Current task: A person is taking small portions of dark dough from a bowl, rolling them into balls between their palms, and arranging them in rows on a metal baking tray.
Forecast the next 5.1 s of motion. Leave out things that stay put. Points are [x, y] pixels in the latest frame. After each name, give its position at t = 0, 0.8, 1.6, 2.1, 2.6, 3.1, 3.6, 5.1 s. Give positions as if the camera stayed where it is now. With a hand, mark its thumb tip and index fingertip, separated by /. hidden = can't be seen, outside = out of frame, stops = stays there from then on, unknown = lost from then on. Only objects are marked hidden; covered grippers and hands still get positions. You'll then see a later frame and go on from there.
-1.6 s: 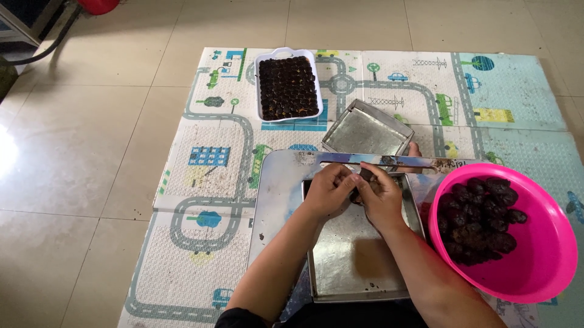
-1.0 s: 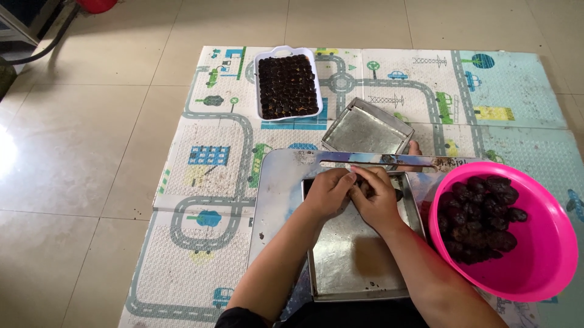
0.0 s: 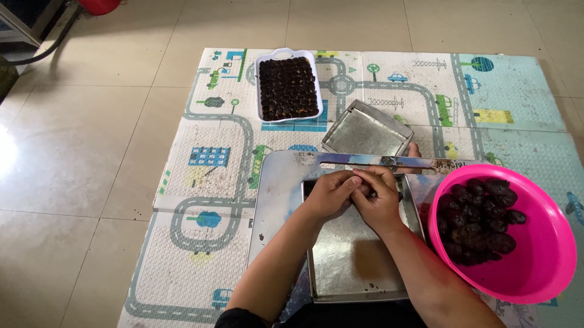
left hand: [357, 179]/[363, 183] [354, 177]/[355, 191] [359, 181]/[356, 188] [356, 177]/[357, 187] [359, 180]/[357, 195] [358, 181]/[354, 196] [355, 174]/[353, 198] [354, 176]/[354, 190]

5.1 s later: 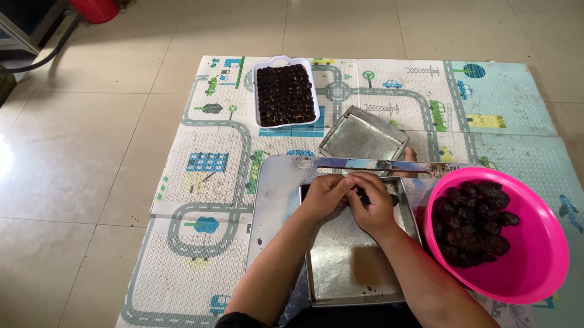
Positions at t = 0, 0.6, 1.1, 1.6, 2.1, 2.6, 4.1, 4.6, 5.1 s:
left hand: [352, 180]/[352, 194] [356, 183]/[356, 194] [359, 186]/[356, 195] [356, 183]/[355, 195] [356, 186]/[352, 199] [357, 185]/[354, 197] [354, 184]/[352, 193] [353, 185]/[350, 194] [353, 178]/[357, 180]

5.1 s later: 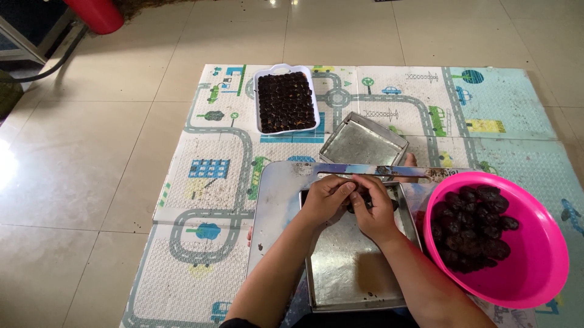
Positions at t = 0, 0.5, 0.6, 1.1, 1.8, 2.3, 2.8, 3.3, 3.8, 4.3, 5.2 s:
right hand: [354, 192]/[352, 174] [361, 186]/[361, 178] [363, 185]/[362, 178] [358, 187]/[356, 179] [355, 190]/[357, 179] [356, 189]/[357, 182] [356, 190]/[357, 183] [355, 190]/[356, 183] [358, 189]/[356, 187] [356, 190]/[355, 187] [364, 188]/[364, 180]

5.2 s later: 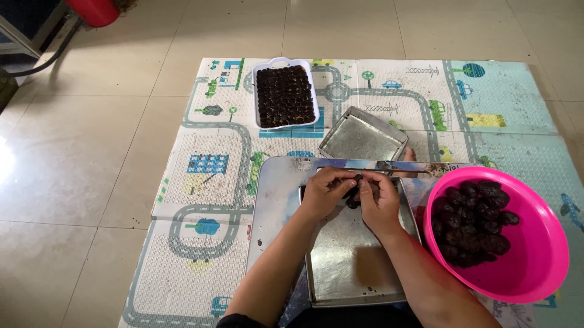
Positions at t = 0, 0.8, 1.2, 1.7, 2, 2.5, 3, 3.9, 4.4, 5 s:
right hand: [363, 183]/[363, 174] [361, 180]/[359, 176] [362, 183]/[360, 178] [358, 181]/[354, 174] [355, 185]/[359, 171] [353, 185]/[351, 175] [356, 185]/[352, 180] [359, 181]/[354, 179] [358, 184]/[353, 185] [350, 189]/[350, 191]

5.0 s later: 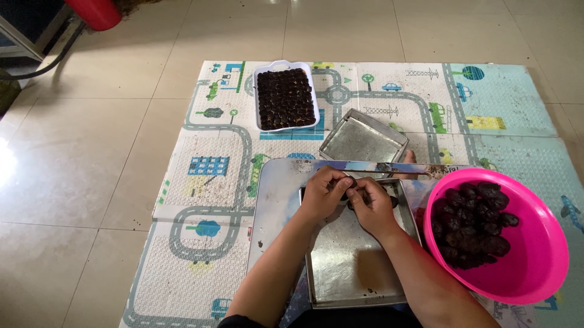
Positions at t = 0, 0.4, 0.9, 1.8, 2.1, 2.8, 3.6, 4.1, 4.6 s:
left hand: [347, 178]/[346, 182] [351, 180]/[348, 183] [351, 179]/[348, 181] [347, 177]/[349, 172] [347, 178]/[348, 173] [351, 180]/[351, 172] [351, 179]/[354, 179] [349, 177]/[351, 171] [349, 179]/[349, 176]
right hand: [350, 190]/[350, 193] [360, 182]/[355, 194] [358, 183]/[354, 191] [362, 182]/[360, 173] stops

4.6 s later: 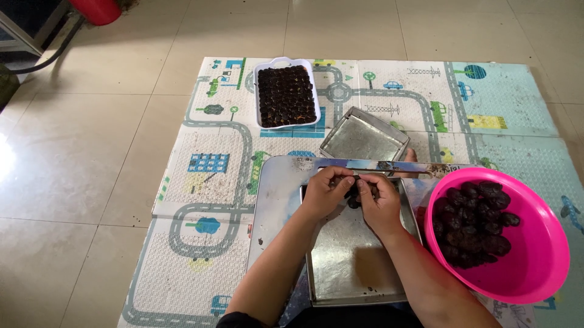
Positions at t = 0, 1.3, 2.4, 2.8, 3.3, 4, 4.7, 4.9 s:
right hand: [361, 181]/[359, 175] [359, 183]/[360, 176] [359, 183]/[357, 177] [360, 183]/[360, 172] [356, 185]/[359, 174] [352, 187]/[351, 187] [354, 188]/[352, 191] [356, 185]/[355, 186]

